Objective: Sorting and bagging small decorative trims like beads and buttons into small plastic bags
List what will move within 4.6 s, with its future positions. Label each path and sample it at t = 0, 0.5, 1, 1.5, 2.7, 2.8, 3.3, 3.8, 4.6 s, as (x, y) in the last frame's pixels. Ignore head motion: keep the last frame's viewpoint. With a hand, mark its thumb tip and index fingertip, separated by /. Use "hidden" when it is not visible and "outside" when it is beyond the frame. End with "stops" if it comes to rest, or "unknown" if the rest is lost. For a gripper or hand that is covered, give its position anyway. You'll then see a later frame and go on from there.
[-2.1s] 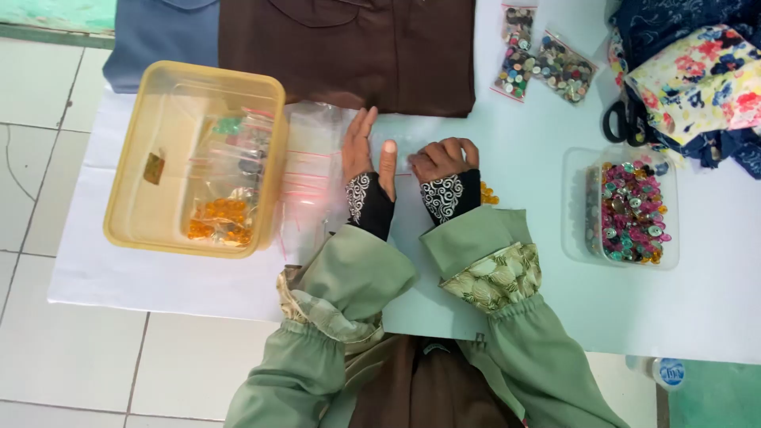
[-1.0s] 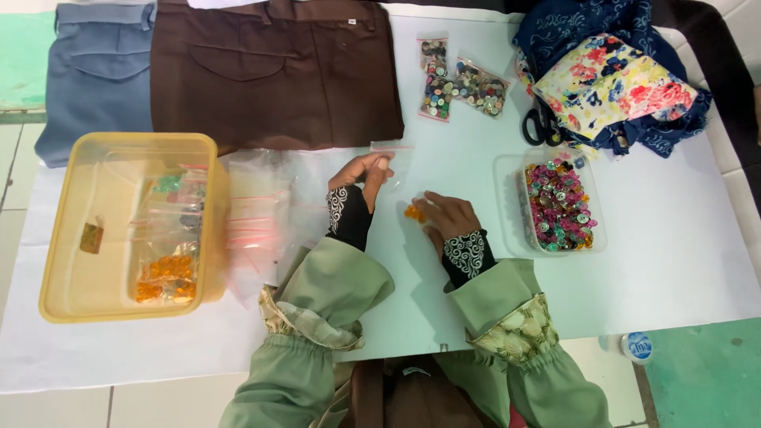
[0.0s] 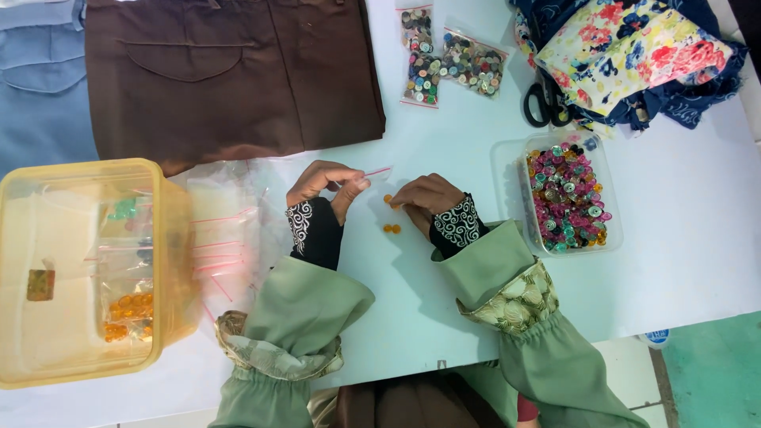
small clear zip bag: (371, 183) (395, 190) (399, 199) (392, 199) (395, 189) (392, 183) (389, 182) (363, 170) (373, 179)
left hand: (366, 178)/(360, 171) (391, 190)/(381, 176) (399, 198)/(393, 186) (395, 197)/(392, 177) (387, 196)/(383, 184) (398, 197)/(385, 170) (389, 189)/(380, 169) (356, 172)/(356, 165) (375, 183)/(365, 171)
right hand: (406, 192)/(392, 195) (415, 183)/(417, 181) (415, 189)/(411, 188) (403, 199)/(398, 193) (397, 201)/(394, 191) (401, 195)/(397, 193) (394, 206)/(388, 187) (417, 204)/(413, 179) (422, 191)/(413, 188)

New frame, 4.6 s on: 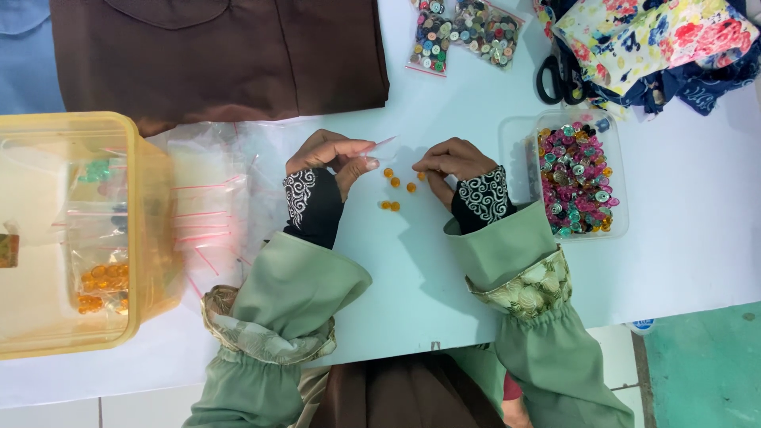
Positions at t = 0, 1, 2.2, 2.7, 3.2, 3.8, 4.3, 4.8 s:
small clear zip bag: (376, 152) (398, 177) (373, 156) (383, 162) (397, 171) (405, 177) (362, 143) (362, 143)
bunch of orange buttons: (400, 188) (400, 188) (400, 188) (400, 188) (400, 188) (400, 188) (357, 158) (350, 165)
left hand: (378, 157)/(368, 143) (404, 178)/(397, 162) (371, 146)/(367, 137) (393, 169)/(382, 156) (402, 172)/(394, 162) (410, 184)/(404, 165) (366, 148)/(352, 130) (364, 147)/(351, 130)
right hand: (427, 168)/(417, 165) (404, 178)/(409, 175) (403, 184)/(402, 182) (408, 161)/(421, 158) (411, 174)/(411, 177) (416, 179)/(417, 178) (409, 176)/(405, 156) (391, 199)/(390, 199)

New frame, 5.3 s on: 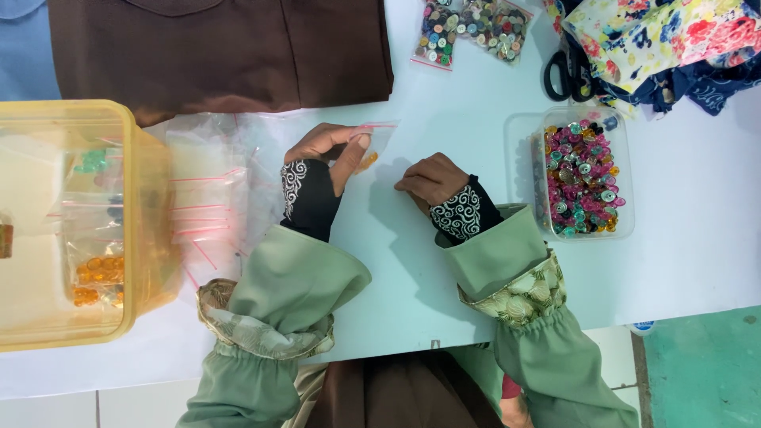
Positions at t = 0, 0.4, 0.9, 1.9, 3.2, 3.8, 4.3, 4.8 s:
small clear zip bag: (373, 145) (374, 151) (394, 156) (399, 168) (400, 162) (403, 165) (404, 162) (398, 170)
bunch of orange buttons: (369, 160) (371, 160) (387, 167) hidden hidden hidden (403, 172) (428, 185)
left hand: (369, 138)/(367, 137) (384, 163)/(367, 146) (395, 163)/(381, 150) (403, 163)/(393, 158) (409, 172)/(403, 150) (412, 174)/(410, 159) (393, 148)/(398, 142) (397, 187)/(392, 147)
right hand: (398, 180)/(401, 184) (405, 179)/(407, 181) (458, 192)/(420, 157) (407, 168)/(407, 167) (411, 167)/(408, 165) (420, 162)/(414, 160) (426, 159)/(428, 145) (424, 165)/(422, 158)

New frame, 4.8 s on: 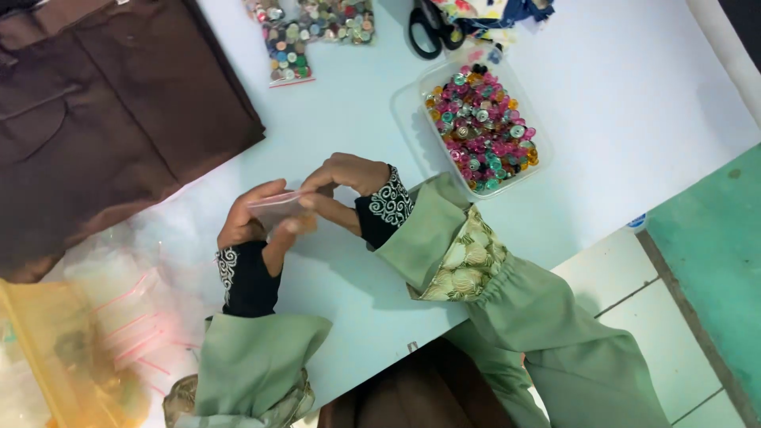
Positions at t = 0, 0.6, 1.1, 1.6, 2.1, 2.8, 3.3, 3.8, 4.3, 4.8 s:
small clear zip bag: (283, 213) (295, 212) (295, 214) (301, 191) (294, 206) (292, 208) (305, 203) (287, 208) (302, 210) outside
bunch of orange buttons: (302, 224) (314, 227) (309, 233) (310, 212) (307, 218) (298, 229) (311, 227) (292, 227) (305, 233) outside
left hand: (294, 227)/(273, 190) (336, 229)/(311, 202) (342, 232)/(297, 178) (328, 213)/(310, 184) (307, 214)/(296, 190) (280, 215)/(284, 196) (286, 206)/(301, 203) (260, 206)/(279, 195) (281, 207)/(272, 197) outside
right hand: (300, 200)/(295, 195) (308, 190)/(307, 192) (302, 186)/(302, 186) (317, 162)/(319, 167) (306, 184)/(308, 186) (299, 173)/(301, 181) (313, 161)/(319, 166) (298, 195)/(302, 198) (310, 204)/(313, 200) outside/(22, 420)

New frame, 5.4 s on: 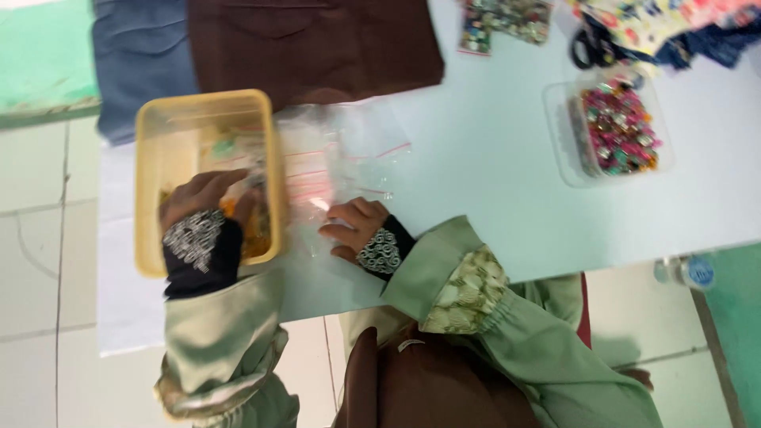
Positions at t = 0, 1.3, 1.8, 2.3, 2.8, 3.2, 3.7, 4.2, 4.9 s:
bunch of silver buttons: hidden hidden hidden hidden hidden hidden (623, 101) (616, 107) (469, 138)
left hand: (259, 193)/(245, 169) (607, 120)/(600, 115) (566, 137)/(569, 123) (574, 88)/(560, 89) (615, 84)/(629, 80) (580, 106)/(585, 97) (550, 131)/(552, 123) (505, 126)/(507, 124) (457, 112)/(477, 105)
right hand: (324, 249)/(324, 230) (617, 120)/(599, 111) (575, 133)/(579, 116) (571, 118)/(572, 110) (610, 111)/(594, 108) (558, 140)/(546, 121) (627, 102)/(622, 90) (619, 101)/(614, 93) (493, 109)/(486, 101)

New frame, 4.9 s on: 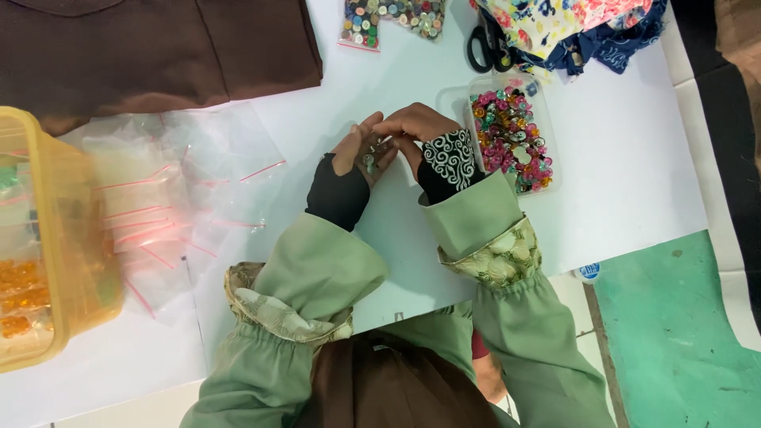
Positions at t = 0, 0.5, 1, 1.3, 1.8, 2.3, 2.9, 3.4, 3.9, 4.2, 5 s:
bunch of silver buttons: (372, 155) (359, 145) (355, 171) stops
silver button: hidden hidden hidden hidden hidden hidden hidden hidden (507, 134) (524, 128) (391, 143)
left hand: (353, 128)/(378, 118) (337, 113)/(368, 101) (347, 110)/(371, 96) (355, 116)/(375, 101) (434, 149)/(442, 128) (509, 135)/(488, 114) (500, 139)/(509, 132) (497, 143)/(490, 118) (515, 124)/(510, 118) (524, 125)/(523, 116) (387, 149)/(388, 136)
right hand: (388, 132)/(379, 125) (379, 141)/(375, 127) (382, 151)/(365, 136) (377, 149)/(363, 144) (505, 143)/(497, 133) (521, 156)/(512, 151) (495, 152)/(519, 163) (522, 162)/(509, 153) (528, 143)/(525, 138) (533, 151)/(536, 135) (519, 149)/(517, 147)

